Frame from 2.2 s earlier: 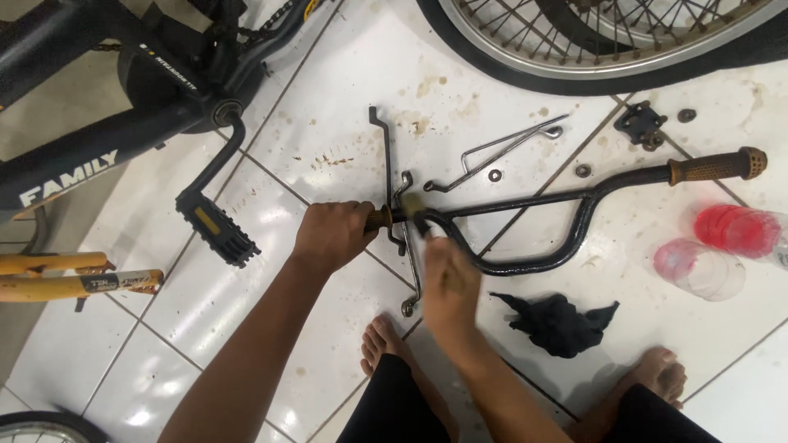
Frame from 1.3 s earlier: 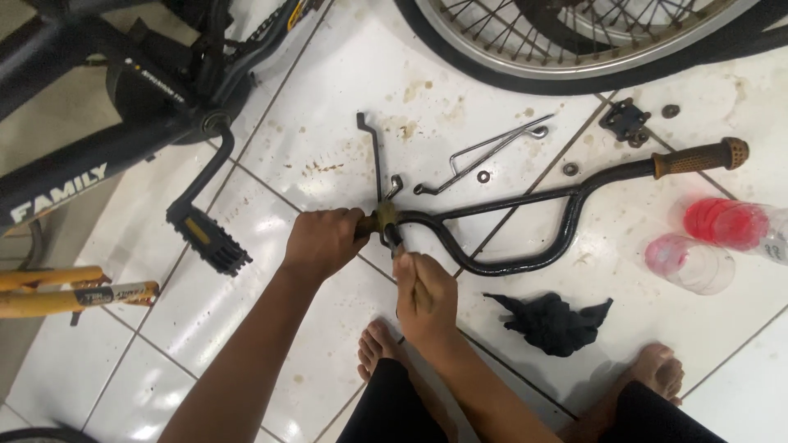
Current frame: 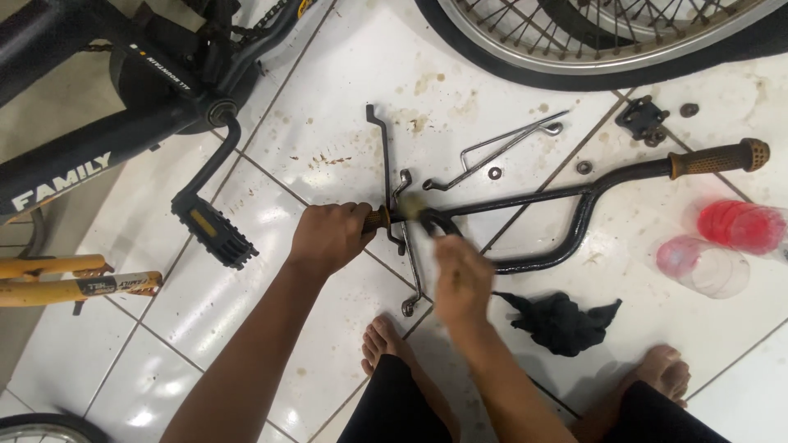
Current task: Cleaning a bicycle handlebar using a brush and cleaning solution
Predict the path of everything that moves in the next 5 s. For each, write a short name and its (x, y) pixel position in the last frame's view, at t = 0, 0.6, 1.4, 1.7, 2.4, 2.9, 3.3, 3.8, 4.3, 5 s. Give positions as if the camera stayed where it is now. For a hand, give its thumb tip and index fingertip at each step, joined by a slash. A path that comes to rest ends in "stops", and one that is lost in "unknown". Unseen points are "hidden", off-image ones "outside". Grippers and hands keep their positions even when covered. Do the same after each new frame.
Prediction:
wooden-handled paintbrush: (438, 241) (434, 237) (455, 233) (459, 234) (434, 241) (442, 235) (427, 241) (448, 242) (482, 237) (480, 229)
silver offset ring wrench: (410, 250) (410, 250) (410, 250) (410, 250) (384, 237) (385, 247) stops
left hand: (367, 238)/(360, 216) (373, 230)/(367, 208) (378, 229)/(367, 202) (412, 289)/(410, 280) (379, 290)/(393, 283) (375, 200)/(345, 196) (374, 199)/(349, 217) stops
right hand: (439, 245)/(431, 260) (436, 242)/(426, 265) (470, 238)/(450, 262) (485, 240)/(459, 265) (445, 243)/(426, 270) (466, 227)/(445, 255) (436, 238)/(423, 272) (469, 244)/(451, 280) (508, 219)/(479, 260) (495, 210)/(473, 248)

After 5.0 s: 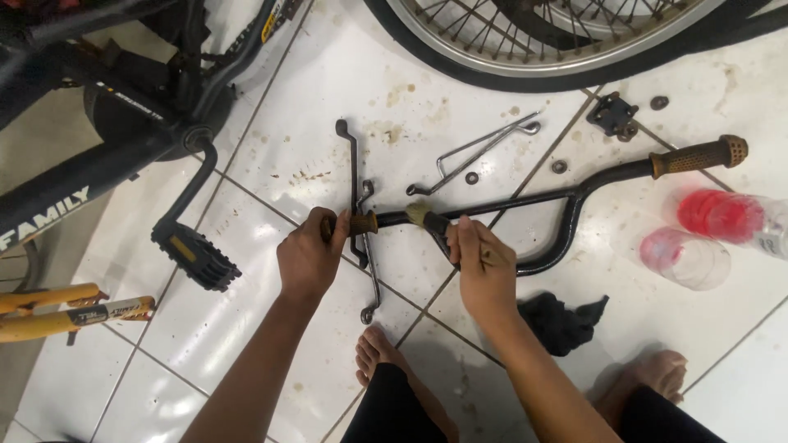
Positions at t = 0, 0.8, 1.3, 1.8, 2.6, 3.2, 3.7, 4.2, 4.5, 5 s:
wooden-handled paintbrush: (453, 235) (490, 254) (523, 265) (569, 246) (494, 257) (565, 247) (610, 253) (652, 236) (613, 259) (661, 238)
left hand: (349, 216)/(332, 227) (347, 217)/(331, 227) (374, 241)/(344, 218) (369, 246)/(343, 226) (361, 247)/(336, 229) (362, 245)/(338, 234) (354, 243)/(339, 233) stops
right hand: (466, 216)/(449, 255) (501, 237)/(487, 274) (517, 267)/(516, 289) (554, 254)/(556, 244) (498, 271)/(477, 259) (558, 273)/(555, 253) (600, 268)/(597, 253) (629, 257)/(627, 249) (599, 279)/(596, 266) (636, 258)/(635, 245)

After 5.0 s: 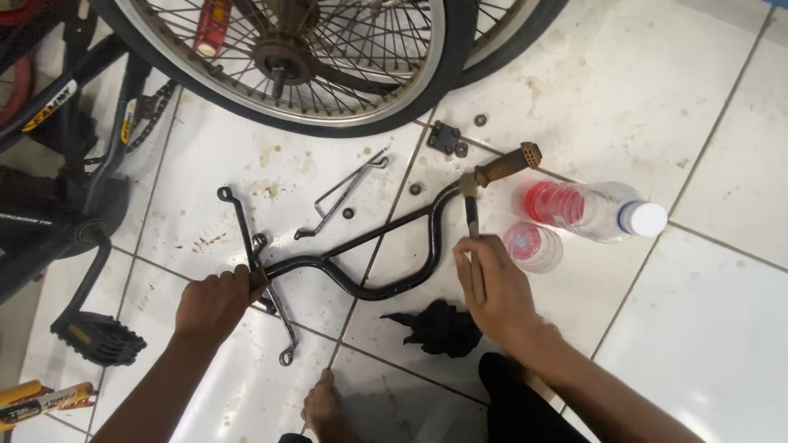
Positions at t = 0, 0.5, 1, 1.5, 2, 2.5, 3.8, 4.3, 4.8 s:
wooden-handled paintbrush: (474, 236) (467, 244) (443, 258) (435, 275) (423, 262) (421, 258) (379, 276) (381, 280) (404, 315)
right hand: (459, 257)/(458, 247) (446, 268)/(452, 255) (435, 279)/(434, 269) (426, 287)/(424, 283) (420, 279)/(411, 267) (414, 274)/(408, 264) (378, 295)/(370, 289) (377, 297)/(371, 293) (400, 330)/(378, 313)

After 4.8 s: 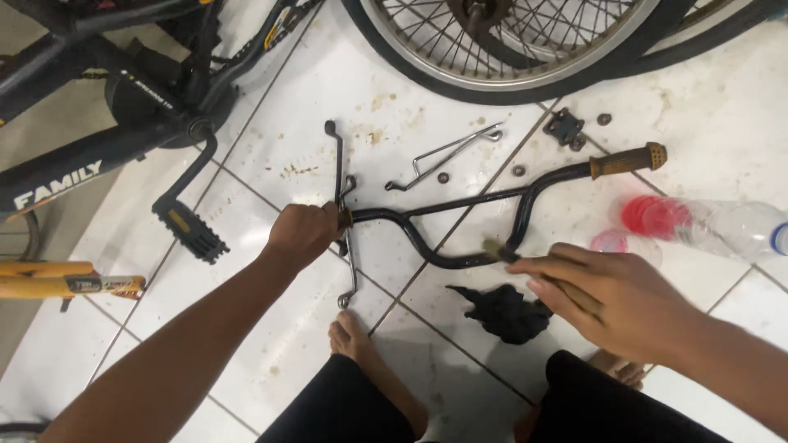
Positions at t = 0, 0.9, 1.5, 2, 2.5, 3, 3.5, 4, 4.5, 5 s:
wooden-handled paintbrush: (542, 277) (465, 234) (423, 239) (372, 240) (372, 244) (405, 239) (420, 243) (415, 236) stops
black handlebar with brown grips: (468, 214) (464, 200) (459, 198) (457, 200) (456, 202) (462, 200) (466, 200) (464, 200) (465, 201) (457, 195)
left hand: (336, 227)/(322, 218) (346, 228)/(332, 223) (343, 226)/(329, 233) (340, 228)/(333, 228) (342, 229)/(333, 230) (343, 228)/(331, 228) stops
right hand: (537, 289)/(508, 270) (461, 241)/(459, 235) (421, 258)/(414, 259) (370, 259)/(367, 258) (367, 263)/(366, 262) (400, 254)/(399, 256) (426, 254)/(421, 267) (414, 246)/(414, 264) (412, 245)/(408, 245) (417, 241)/(409, 267)

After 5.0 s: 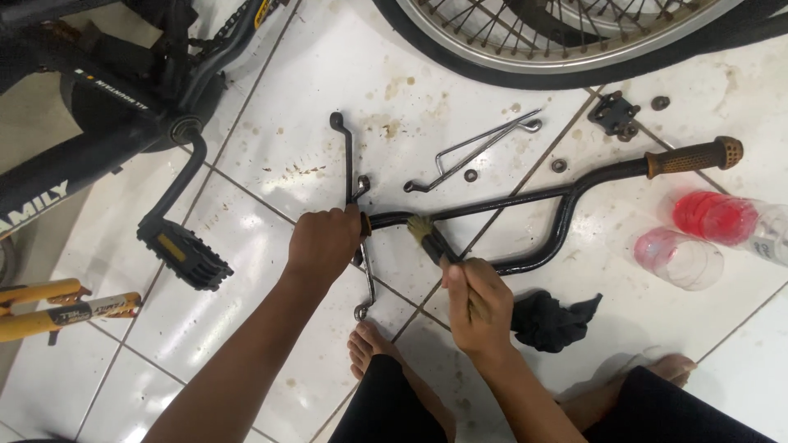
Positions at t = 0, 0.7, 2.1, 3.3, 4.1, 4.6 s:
wooden-handled paintbrush: (447, 263) (479, 269) (471, 273) outside outside (518, 436)
black handlebar with brown grips: (505, 214) (504, 215) (502, 213) (535, 293) stops
left hand: (340, 233)/(339, 234) (339, 234)/(340, 228) (355, 228)/(340, 229) (413, 411)/(412, 374) outside (440, 427)/(435, 386)
right hand: (455, 266)/(444, 294) (496, 264)/(479, 294) (486, 282)/(474, 302) outside outside outside/(502, 421)

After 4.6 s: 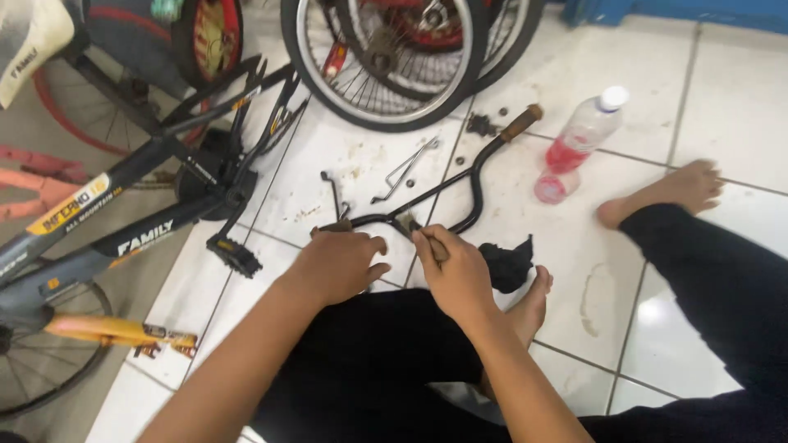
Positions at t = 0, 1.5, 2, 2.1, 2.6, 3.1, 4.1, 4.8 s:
wooden-handled paintbrush: (421, 237) (406, 215) (400, 214) (380, 210) (382, 210) (401, 199) (407, 197) (421, 195)
black handlebar with brown grips: (437, 201) (431, 187) (429, 184) stops
thin L-shaped hex key: (408, 161) (408, 161) (408, 161) (408, 161) (408, 161) (407, 158) (388, 160) (389, 178)
left hand: (382, 264)/(381, 252) (337, 218)/(335, 226) (334, 216)/(334, 222) (333, 216)/(333, 221) (336, 215)/(329, 221) (377, 184)/(375, 181) (370, 174)/(365, 183) (364, 192)/(358, 195)
right hand: (415, 235)/(417, 243) (407, 220)/(404, 228) (399, 219)/(397, 225) (378, 219)/(375, 220) (382, 218)/(381, 221) (400, 204)/(399, 210) (407, 201)/(403, 205) (422, 200)/(417, 203)

